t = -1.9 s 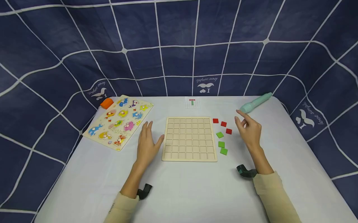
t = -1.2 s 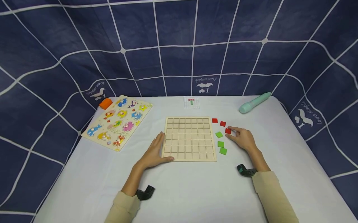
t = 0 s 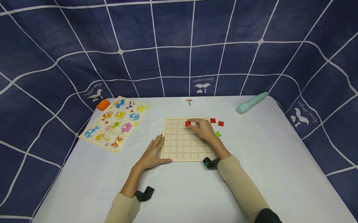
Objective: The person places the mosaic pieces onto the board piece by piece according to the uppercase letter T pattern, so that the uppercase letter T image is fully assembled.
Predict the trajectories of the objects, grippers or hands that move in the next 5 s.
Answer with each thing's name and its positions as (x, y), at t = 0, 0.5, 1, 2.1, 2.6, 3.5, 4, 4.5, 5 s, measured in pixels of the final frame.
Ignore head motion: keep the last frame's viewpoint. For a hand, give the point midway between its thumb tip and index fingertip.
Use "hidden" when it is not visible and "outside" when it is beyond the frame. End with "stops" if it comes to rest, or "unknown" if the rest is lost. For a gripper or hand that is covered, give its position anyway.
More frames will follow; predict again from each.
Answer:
red square tile: (188, 124) (181, 124) stops
red square tile: (213, 120) (213, 120) (213, 120) (213, 120) (213, 121) (206, 118) (187, 123) stops
right hand: (186, 124) (179, 125) (178, 125) (214, 120) (213, 121) (205, 119) (186, 124) stops

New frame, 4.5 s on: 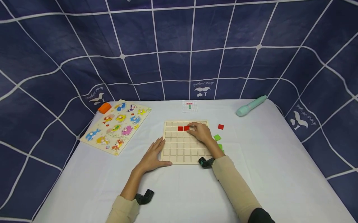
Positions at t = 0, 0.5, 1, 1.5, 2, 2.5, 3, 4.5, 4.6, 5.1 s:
red square tile: (221, 126) (221, 126) (221, 126) (221, 126) (221, 127) (214, 122) (194, 125) (193, 129) stops
right hand: (185, 129) (186, 128) (211, 127) (221, 127) (222, 128) (214, 123) (193, 125) (202, 132) (206, 132) (216, 136)

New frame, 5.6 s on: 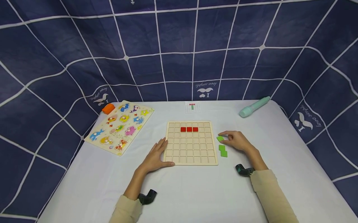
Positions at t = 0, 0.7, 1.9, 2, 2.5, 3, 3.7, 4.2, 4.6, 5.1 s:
green square tile: (220, 139) (211, 132) (189, 133) stops
green square tile: (222, 148) (222, 148) (222, 148) (222, 148) (222, 148) (222, 148) (222, 143) (222, 143) (222, 143) (216, 140)
right hand: (219, 140) (209, 134) (187, 135) (187, 135) (196, 137) (219, 146) (223, 143) (223, 145) (223, 145) (216, 141)

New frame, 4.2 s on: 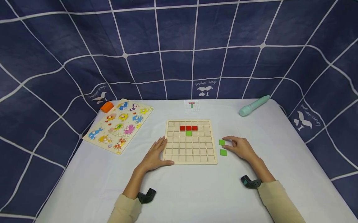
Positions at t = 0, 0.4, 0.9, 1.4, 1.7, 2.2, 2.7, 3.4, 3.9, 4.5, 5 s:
green square tile: (222, 142) (222, 142) (216, 139) (192, 137) (190, 138) stops
green square tile: (223, 152) (223, 152) (223, 152) (223, 152) (223, 152) (223, 152) (223, 152) (223, 152) (223, 152) (223, 152) (210, 146)
right hand: (223, 144) (223, 144) (216, 140) (191, 138) (189, 139) (188, 140) (190, 141) (219, 151) (222, 154) (222, 155) (208, 148)

